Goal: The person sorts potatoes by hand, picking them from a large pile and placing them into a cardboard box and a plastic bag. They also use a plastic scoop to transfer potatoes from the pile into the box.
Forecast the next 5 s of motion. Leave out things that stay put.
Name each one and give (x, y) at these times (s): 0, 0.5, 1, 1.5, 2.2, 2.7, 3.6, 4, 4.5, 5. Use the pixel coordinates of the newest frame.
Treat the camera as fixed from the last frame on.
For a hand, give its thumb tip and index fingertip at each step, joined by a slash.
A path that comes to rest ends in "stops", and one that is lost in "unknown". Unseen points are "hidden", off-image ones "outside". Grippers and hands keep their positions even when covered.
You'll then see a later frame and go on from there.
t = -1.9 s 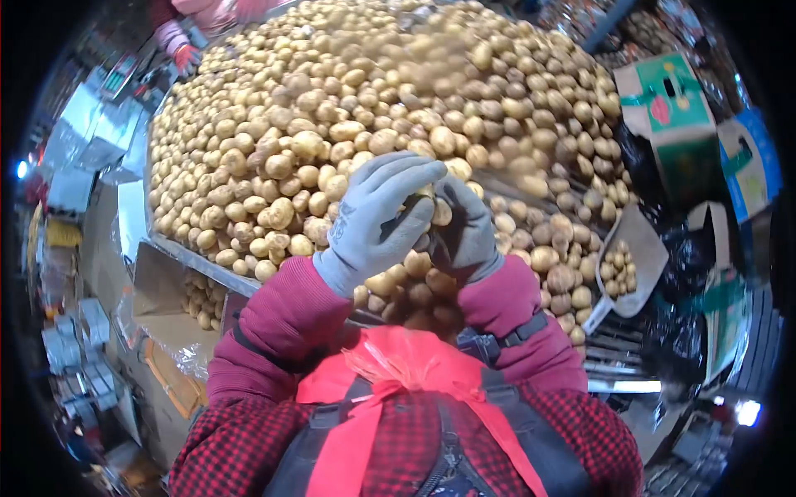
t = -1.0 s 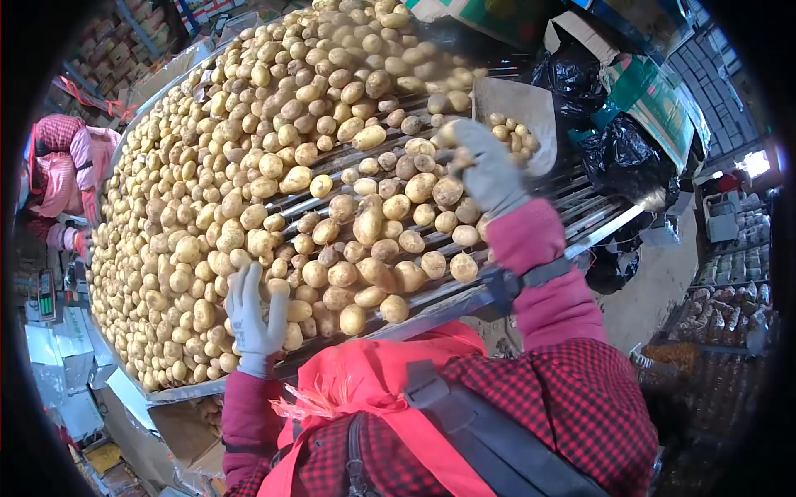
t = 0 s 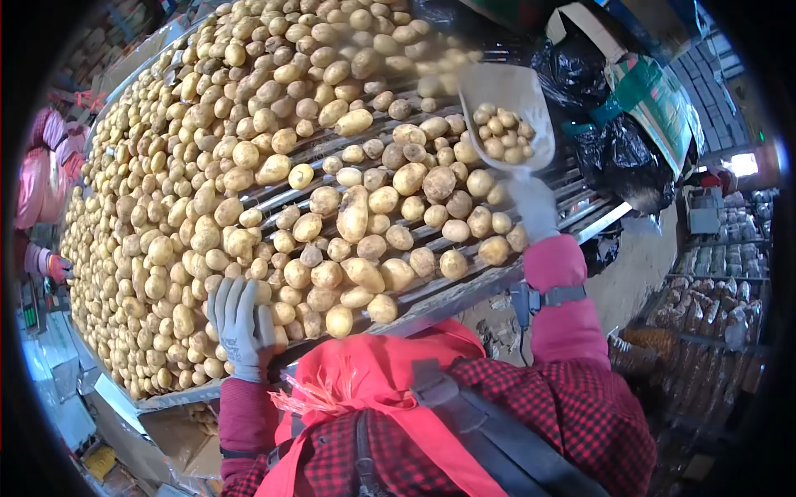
white plastic scoop: (505, 119) (434, 89) (177, 213) (180, 242) (189, 239) (156, 288) (181, 467) outside outside outside
bunch of small potatoes: (504, 133) (442, 110) (205, 217) (205, 239) (210, 246) (177, 278) (194, 452) outside (189, 495) hidden
left hand: (259, 307)/(251, 282) (260, 299)/(251, 274) (262, 284)/(231, 240) (205, 295)/(188, 288) (142, 248)/(127, 236) (194, 348)/(197, 323) (214, 456)/(213, 436) outside/(223, 487) (190, 491)/(192, 489) (185, 486)/(191, 489)
right hand: (510, 183)/(513, 186) (476, 181)/(471, 183) (277, 265)/(281, 263) (253, 272)/(260, 273) (256, 276)/(268, 278) (220, 317)/(227, 317) (240, 404)/(234, 401) (231, 365)/(225, 367) (235, 341)/(237, 337) (230, 336)/(236, 329)

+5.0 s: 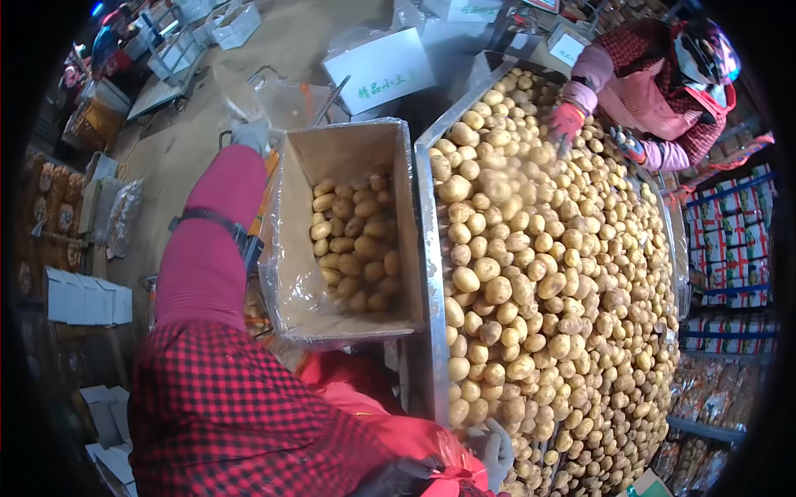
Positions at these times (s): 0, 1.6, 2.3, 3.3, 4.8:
white plastic scoop: (239, 97) outside outside stops
left hand: (264, 113)/(255, 116) (485, 429)/(505, 413) (485, 427)/(504, 410) (489, 425)/(516, 411) (610, 208)/(620, 195)
right hand: (498, 434)/(492, 423) outside outside (574, 464)/(569, 452) (601, 310)/(609, 299)

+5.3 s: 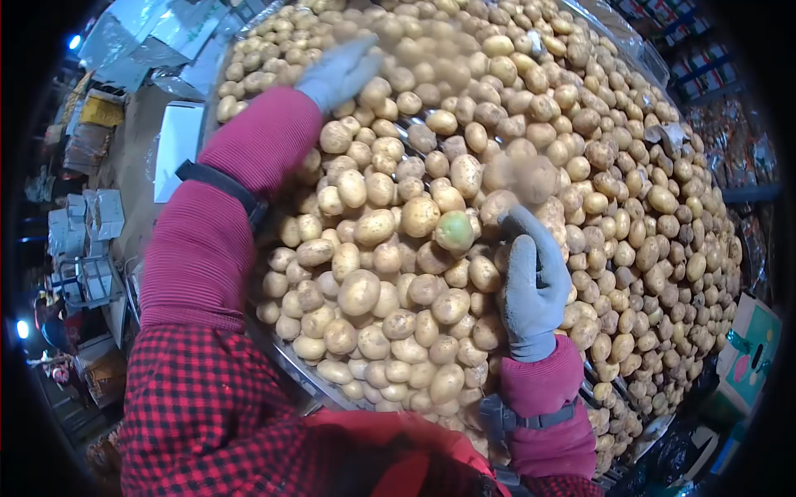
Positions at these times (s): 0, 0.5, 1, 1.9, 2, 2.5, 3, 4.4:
green-tinged potato: (454, 231) (454, 231) (454, 231) (454, 231) (454, 231) (454, 231) (443, 236) (230, 409)
left hand: (377, 61)/(373, 39) (368, 242)/(370, 177) (391, 230)/(420, 202) (415, 57)/(408, 26) (400, 48)/(388, 18) (423, 220)/(463, 177) (431, 260)/(443, 199) (233, 404)/(223, 404)
right hand: (517, 242)/(516, 214) (517, 241)/(514, 212) (520, 240)/(516, 212) (514, 241)/(516, 214) (514, 243)/(515, 216) (513, 238)/(515, 213) (514, 237)/(513, 214) (529, 223)/(522, 194)

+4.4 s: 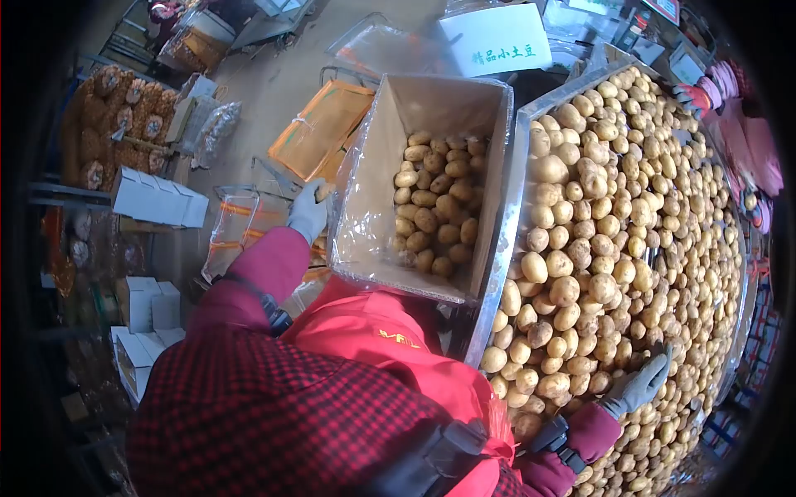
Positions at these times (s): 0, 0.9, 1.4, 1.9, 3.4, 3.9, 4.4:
left hand: (331, 193)/(318, 180) (353, 114)/(328, 90) (580, 214)/(606, 163) (658, 234)/(671, 197) (619, 198)/(641, 171) (667, 185)/(681, 169) (658, 214)/(665, 205)

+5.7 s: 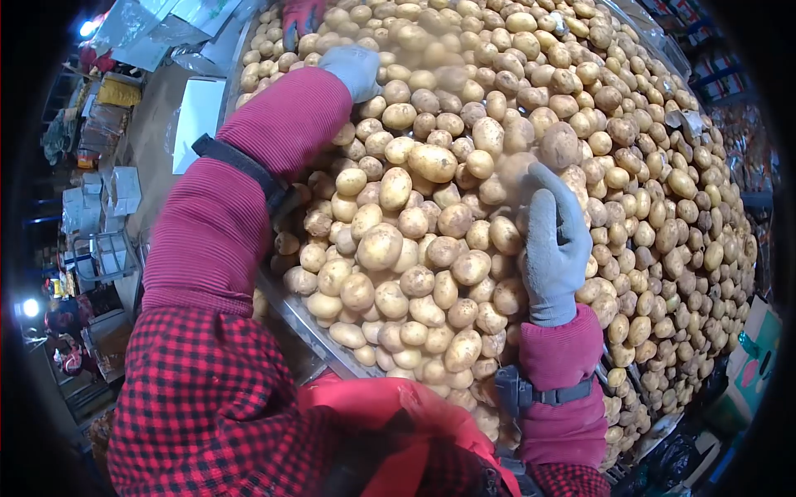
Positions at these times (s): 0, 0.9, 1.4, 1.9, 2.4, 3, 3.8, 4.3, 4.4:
small oval yellow potato: hidden (620, 230) (606, 232) (602, 231) (593, 227) (560, 234) (565, 237) (553, 241) (555, 240)
large round brownish potato: (558, 145) (558, 145) (558, 145) (558, 145) (558, 145) (524, 151) (544, 167) (531, 175) (530, 172)
left hand: (376, 89)/(366, 70) (600, 192)/(624, 154) (582, 119)/(580, 102) (457, 60)/(465, 31) (432, 120)/(438, 77) (551, 195)/(571, 104) (579, 208)/(579, 138) (563, 136)/(572, 143) (557, 130)/(569, 134)
right hand: (536, 195)/(537, 170) (634, 221)/(631, 182) (612, 218)/(620, 185) (603, 215)/(613, 183) (608, 210)/(602, 178) (587, 195)/(566, 161) (575, 209)/(585, 173) (569, 197)/(559, 169) (574, 197)/(563, 169)

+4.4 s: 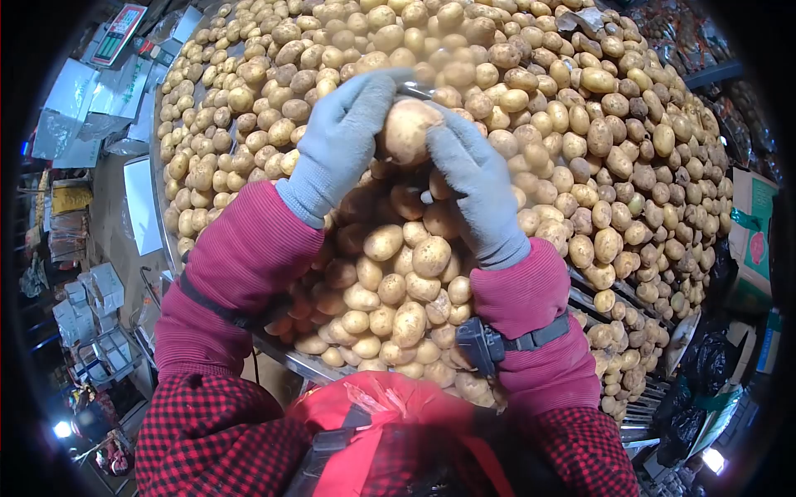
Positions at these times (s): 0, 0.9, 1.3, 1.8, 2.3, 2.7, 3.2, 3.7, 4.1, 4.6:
small oval yellow potato: (440, 185) (447, 189) (447, 183) (446, 182) (442, 184) (439, 183) (435, 181) (457, 167) (471, 157) (481, 147)
large round brownish potato: (410, 132) (443, 137) (447, 144) (438, 134) (438, 139) (438, 134) (350, 122) (149, 366) (250, 397) (279, 445)
left hand: (386, 82)/(413, 79) (470, 165)/(478, 111) (460, 130)/(477, 110) (405, 95)/(424, 68) (435, 118)/(447, 80) (458, 177)/(448, 82) (355, 158)/(323, 81) (156, 359)/(137, 364) (245, 398)/(235, 398) (272, 446)/(261, 451)
right hand: (434, 135)/(425, 115) (479, 125)/(434, 122) (455, 151)/(440, 132) (443, 161)/(441, 105) (445, 162)/(440, 114) (436, 166)/(447, 105) (430, 170)/(414, 111) (463, 126)/(437, 106) (472, 126)/(448, 100) (476, 114)/(443, 96)

